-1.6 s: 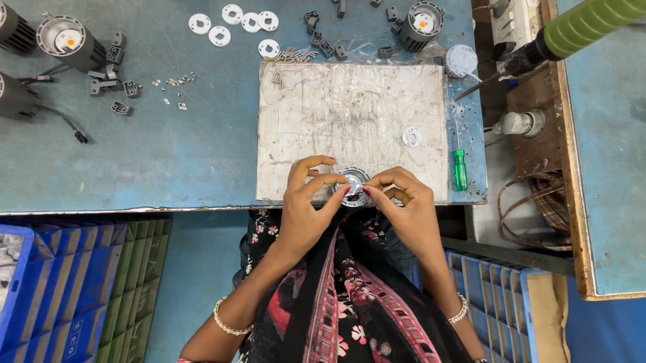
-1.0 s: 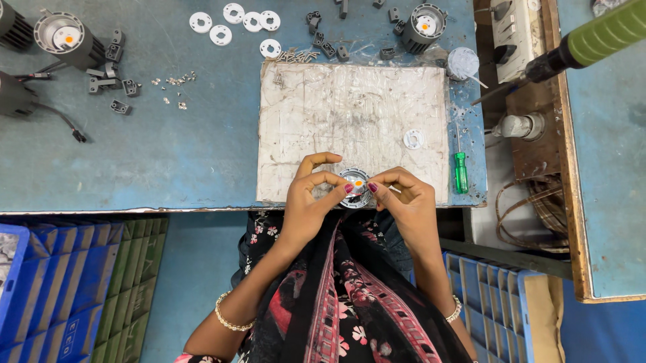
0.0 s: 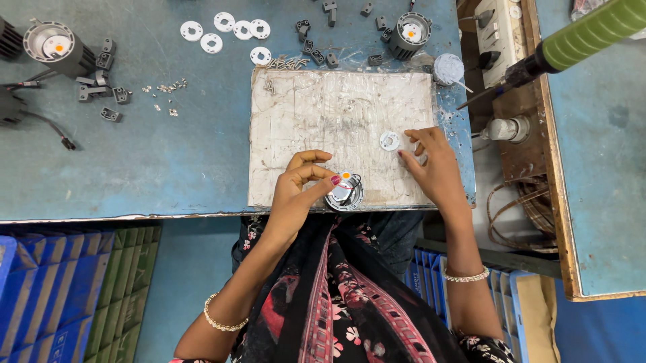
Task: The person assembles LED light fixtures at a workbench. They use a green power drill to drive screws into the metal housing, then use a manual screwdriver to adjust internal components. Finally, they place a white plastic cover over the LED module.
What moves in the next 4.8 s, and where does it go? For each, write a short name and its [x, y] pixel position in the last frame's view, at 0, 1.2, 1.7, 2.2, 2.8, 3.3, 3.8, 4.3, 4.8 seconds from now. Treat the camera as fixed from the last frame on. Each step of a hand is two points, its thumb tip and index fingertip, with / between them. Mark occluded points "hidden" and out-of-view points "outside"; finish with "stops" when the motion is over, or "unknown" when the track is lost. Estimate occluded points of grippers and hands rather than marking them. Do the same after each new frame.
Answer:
white round plastic LED cover: [390, 141] [390, 141] [375, 139] [341, 180] [347, 176] [349, 177] [351, 179] [353, 184] [352, 189]
wired LED chip with orange center: [345, 176] [345, 176] [345, 174] [349, 172] [353, 171] [353, 172] [355, 175] [357, 180] [356, 186]
left hand: [334, 184]/[335, 184] [333, 183]/[336, 181] [333, 181]/[336, 180] [336, 178]/[338, 177] [336, 181]/[341, 174] [341, 179]/[342, 174] [343, 183]/[341, 177] [345, 189]/[343, 181] [347, 193]/[342, 187]
right hand: [400, 155]/[406, 133] [400, 128]/[394, 143] [377, 153]/[374, 127] [348, 189]/[353, 157] [356, 189]/[357, 157] [373, 178]/[367, 161] [371, 183]/[367, 177] [375, 187]/[369, 180] [380, 185]/[371, 183]

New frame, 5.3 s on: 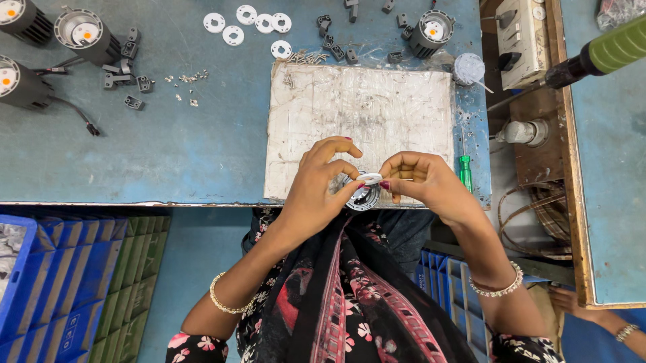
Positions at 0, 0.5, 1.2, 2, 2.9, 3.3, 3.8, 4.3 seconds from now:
white round plastic LED cover: [369, 178] [369, 178] [368, 178] [369, 171] [371, 170] [372, 170] [373, 170] [383, 176]
wired LED chip with orange center: hidden hidden [368, 178] [369, 171] [371, 170] [372, 170] [373, 170] [383, 176]
left hand: [360, 187]/[354, 181] [361, 188]/[355, 181] [362, 186]/[353, 180] [360, 177]/[355, 171] [360, 175]/[357, 171] [364, 173]/[358, 169] [359, 172]/[355, 164] [361, 193]/[360, 180]
right hand: [386, 186]/[382, 179] [385, 184]/[381, 178] [383, 184]/[381, 172] [383, 178]/[381, 172] [384, 173]/[380, 169] [382, 173]/[377, 174] [385, 176]/[383, 171] [393, 177]/[387, 170]

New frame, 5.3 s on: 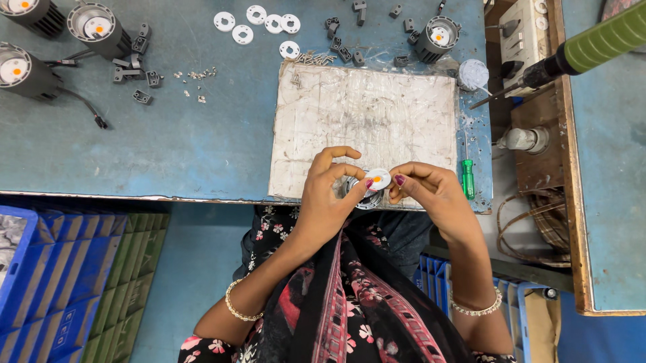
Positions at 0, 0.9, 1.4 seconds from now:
left hand: [367, 185]/[362, 179] [374, 220]/[348, 150] [379, 209]/[347, 161]

